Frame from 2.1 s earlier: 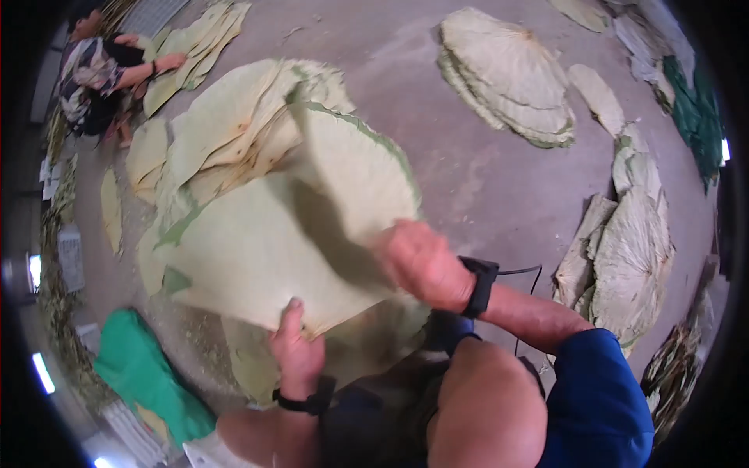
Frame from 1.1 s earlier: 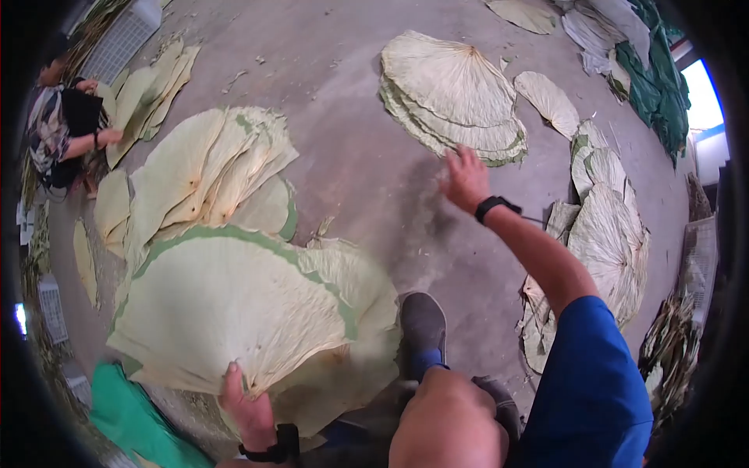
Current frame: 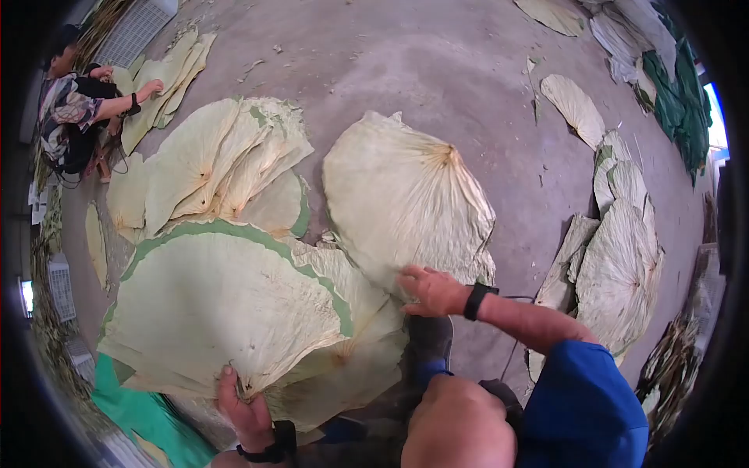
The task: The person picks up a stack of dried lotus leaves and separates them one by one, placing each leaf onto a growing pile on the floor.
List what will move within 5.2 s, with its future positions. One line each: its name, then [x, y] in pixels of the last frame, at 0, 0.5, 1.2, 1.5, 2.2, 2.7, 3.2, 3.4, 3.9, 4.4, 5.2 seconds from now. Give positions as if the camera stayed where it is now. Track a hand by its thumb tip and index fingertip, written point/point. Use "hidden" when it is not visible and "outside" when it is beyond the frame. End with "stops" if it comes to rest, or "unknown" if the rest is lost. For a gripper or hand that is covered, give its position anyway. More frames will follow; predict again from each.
stack of dried lotus leaves: [222, 307] [232, 310] [186, 337] [211, 310] [225, 320] [252, 307] [248, 304] [226, 310] [204, 340] [167, 317] [215, 300]
pile of dried lotus leaves: [407, 199] [397, 226] stops
pale dried lotus leaf: [407, 187] [388, 194] [222, 259] [229, 285] [237, 304] hidden hidden hidden hidden hidden hidden
green-edged lotus leaf: hidden hidden [388, 191] [388, 191] [388, 191] [392, 184] [372, 181] [237, 255] [230, 294] [326, 328] [326, 328]
pale dried lotus leaf: hidden hidden hidden hidden hidden hidden hidden [345, 230] [345, 230] [389, 186] [197, 312]
left hand: [223, 370]/[225, 358] [235, 366]/[234, 350] [239, 363]/[234, 346] [236, 364]/[236, 348] [235, 363]/[241, 346] [250, 364]/[255, 358] [251, 363]/[246, 350] [253, 365]/[253, 355] [252, 382]/[238, 367] [198, 383]/[186, 372] [240, 374]/[240, 357]
right hand: [414, 294]/[405, 272] [441, 167]/[437, 152] [309, 358]/[294, 352] [279, 384]/[260, 370] [282, 390]/[263, 378] [431, 158]/[434, 141] [414, 149]/[410, 141] [317, 314]/[300, 302] [293, 372]/[269, 357] [431, 159]/[438, 136] [285, 388]/[258, 379]

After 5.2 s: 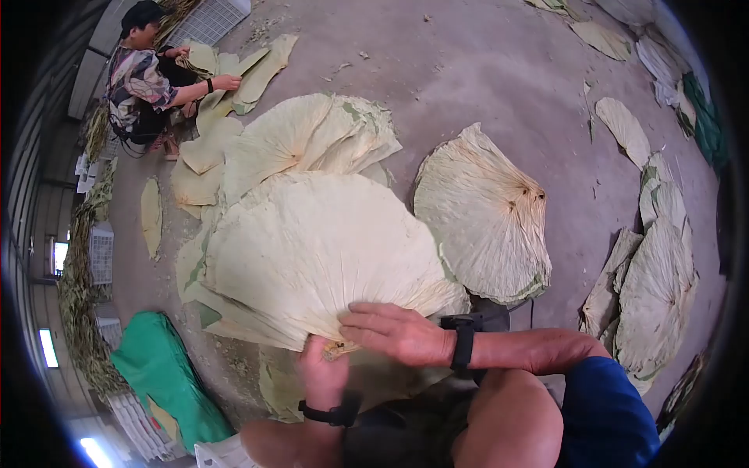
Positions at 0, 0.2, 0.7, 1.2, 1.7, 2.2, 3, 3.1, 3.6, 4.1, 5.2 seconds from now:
stack of dried lotus leaves: [316, 257] [315, 260] [236, 271] [208, 283] [291, 273] [321, 266] [317, 269] [319, 268] [329, 273] [345, 270] [290, 273]
pale dried lotus leaf: [474, 216] [474, 216] [475, 216] [412, 271] [424, 315] hidden hidden hidden hidden hidden hidden
pale dried lotus leaf: hidden hidden hidden [488, 213] [476, 212] [448, 201] [330, 258] [331, 260] [340, 272] hidden hidden
green-edged lotus leaf: hidden hidden hidden hidden hidden hidden [470, 225] [470, 225] [470, 225] [482, 209] [431, 308]
left hand: [321, 334]/[323, 318] [327, 342]/[316, 324] [276, 345]/[257, 330] [256, 351]/[232, 335] [295, 336]/[288, 325] [318, 329]/[314, 318] [318, 326]/[325, 309] [325, 326]/[320, 308] [327, 326]/[334, 313] [337, 328]/[332, 315] [295, 345]/[284, 335]
right hand: [372, 345]/[349, 333] [373, 340]/[348, 322] [510, 218]/[509, 198] [442, 320]/[434, 311] [525, 198]/[524, 183] [514, 217]/[516, 206] [371, 346]/[353, 334] [366, 347]/[349, 332] [364, 358]/[346, 337] [518, 199]/[521, 180] [531, 202]/[535, 184]

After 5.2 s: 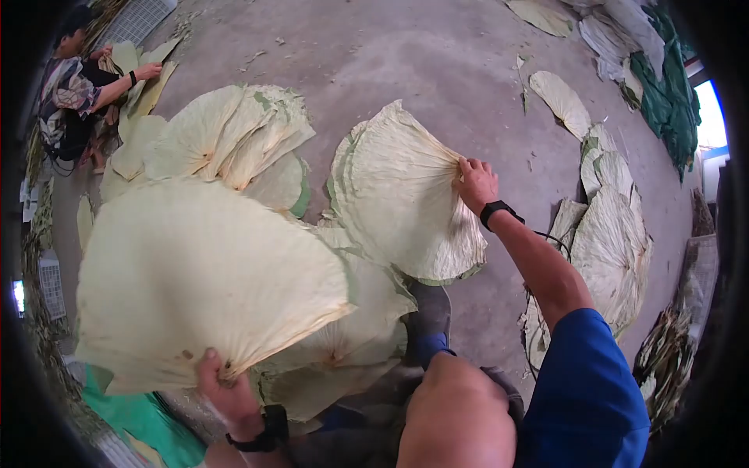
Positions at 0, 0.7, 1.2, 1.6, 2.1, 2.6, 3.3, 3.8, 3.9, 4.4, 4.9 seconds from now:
stack of dried lotus leaves: [205, 284] [201, 295] [228, 269] [239, 282] [279, 275] [257, 276] [196, 289] [237, 277] [235, 274] [214, 286] [220, 279]
green-edged lotus leaf: [404, 187] [266, 214] [242, 256] [248, 269] hidden hidden hidden hidden hidden hidden hidden
green-edged lotus leaf: hidden [397, 190] [397, 190] [397, 190] [397, 190] [396, 195] [394, 304] stops
wrinkled dried lotus leaf: hidden hidden hidden hidden hidden hidden [398, 182] [402, 164] [410, 147] [256, 251] [260, 244]
left hand: [223, 361]/[211, 351] [267, 343]/[253, 334] [245, 340]/[242, 322] [233, 337]/[243, 318] [270, 340]/[275, 338] [256, 339]/[250, 330] [207, 364]/[201, 357] [234, 345]/[238, 339] [241, 348]/[243, 343] [250, 348]/[251, 336] [247, 347]/[249, 334]
right hand: [460, 179]/[463, 160] [346, 322]/[324, 307] [288, 356]/[266, 340] [290, 365]/[266, 343] [387, 233]/[389, 217] [448, 177]/[448, 168] [463, 181]/[470, 158] [473, 173]/[473, 164] [470, 171]/[469, 158] [312, 360]/[290, 352] [307, 360]/[276, 349]

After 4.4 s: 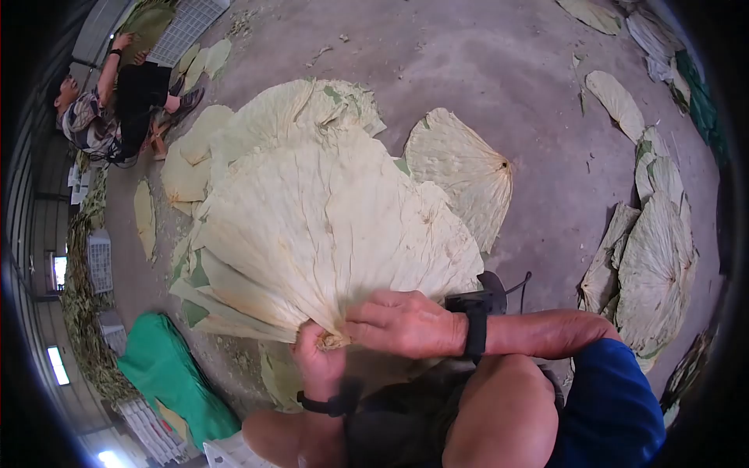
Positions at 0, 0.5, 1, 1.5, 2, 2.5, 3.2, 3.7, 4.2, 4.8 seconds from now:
stack of dried lotus leaves: [287, 263] [293, 257] [308, 261] [316, 258] [317, 252] [303, 253] [371, 242] [340, 251] [160, 365] [204, 310]
green-edged lotus leaf: [456, 293] [456, 293] [456, 293] [456, 293] [456, 293] [456, 293] [456, 293] [456, 293] [456, 293] [409, 266]
wrinkled dried lotus leaf: [339, 228] [343, 222] [591, 205] [640, 252] [640, 252] [640, 252] hidden hidden hidden hidden
wrinkled dried lotus leaf: [462, 170] [462, 170] [462, 170] [462, 176] [406, 157] [356, 237] [610, 244] [642, 285] hidden hidden
left hand: [314, 324]/[318, 312] [312, 323]/[316, 310] [289, 325]/[292, 323] [302, 323]/[301, 317] [321, 323]/[314, 315] [311, 320]/[314, 299] [317, 315]/[323, 303] [300, 339]/[298, 322] [203, 417]/[183, 409] [235, 383]/[220, 376]
right hand: [378, 336]/[358, 327] [373, 335]/[346, 322] [639, 211]/[637, 199] [506, 180]/[511, 158] [480, 196]/[475, 182] [383, 339]/[357, 328] [646, 262]/[653, 245] [591, 334]/[602, 310] [616, 290]/[617, 276] [410, 326]/[392, 311]

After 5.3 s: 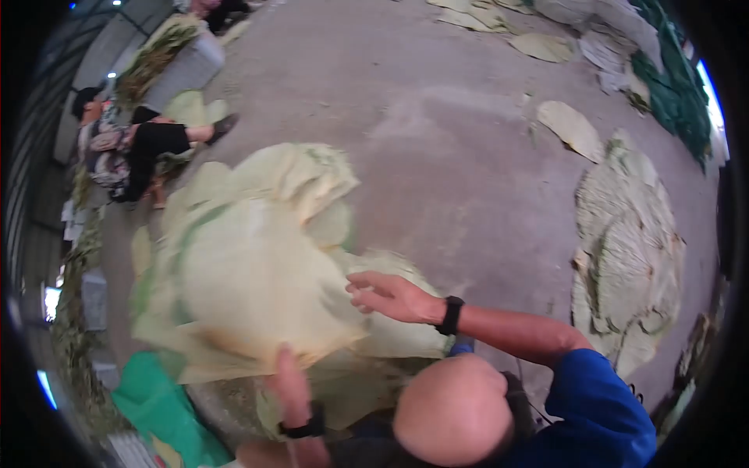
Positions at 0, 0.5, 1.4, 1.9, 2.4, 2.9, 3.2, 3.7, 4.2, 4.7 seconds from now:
stack of dried lotus leaves: [258, 287] [388, 265] [422, 218] [433, 203] [409, 245] [280, 223] [142, 368] [181, 423] [192, 415] [197, 407]
left hand: [285, 347]/[277, 339] [379, 336]/[358, 294] [421, 299]/[405, 231] [415, 257]/[412, 225] [407, 256]/[407, 249] [342, 335]/[342, 303] [303, 440]/[284, 416] outside/[287, 438] [299, 463]/[283, 425] [285, 452]/[276, 420]
right hand: [358, 296]/[351, 280] [385, 295]/[370, 285] [427, 238]/[414, 225] [433, 230]/[421, 220] [417, 247]/[416, 247] [349, 301]/[320, 249] [262, 458]/[219, 396] outside/[251, 464] outside/[258, 446] outside/[263, 441]

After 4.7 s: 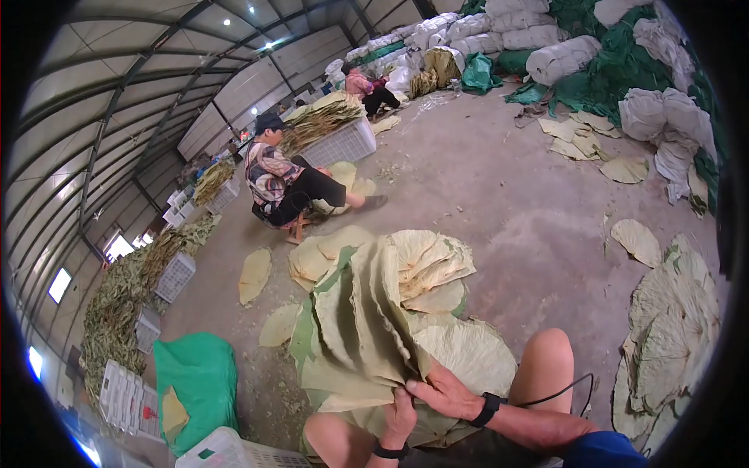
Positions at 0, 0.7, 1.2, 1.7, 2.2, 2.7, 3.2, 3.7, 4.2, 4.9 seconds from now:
stack of dried lotus leaves: [363, 328] [408, 317] [428, 321] [376, 333] [354, 327] [388, 333] [440, 279] [440, 292] [402, 322] [372, 335]
small bundle of dried lotus leaves: hidden hidden hidden hidden hidden hidden [538, 235] [539, 287] stops
left hand: [393, 388]/[394, 370] [426, 385]/[415, 365] [442, 384]/[422, 358] [403, 390]/[406, 381] [407, 395]/[399, 386] [414, 386]/[409, 376] [472, 349]/[466, 335] [478, 343]/[474, 321] [382, 361]/[406, 340] [417, 390]/[413, 375]
right hand: [409, 385]/[403, 354] [416, 378]/[410, 380] [431, 381]/[419, 360] [407, 400]/[400, 367] [399, 411]/[396, 364] [410, 386]/[409, 363] [541, 297]/[535, 299] [503, 328]/[499, 297] [444, 392]/[425, 363] [432, 382]/[424, 361]

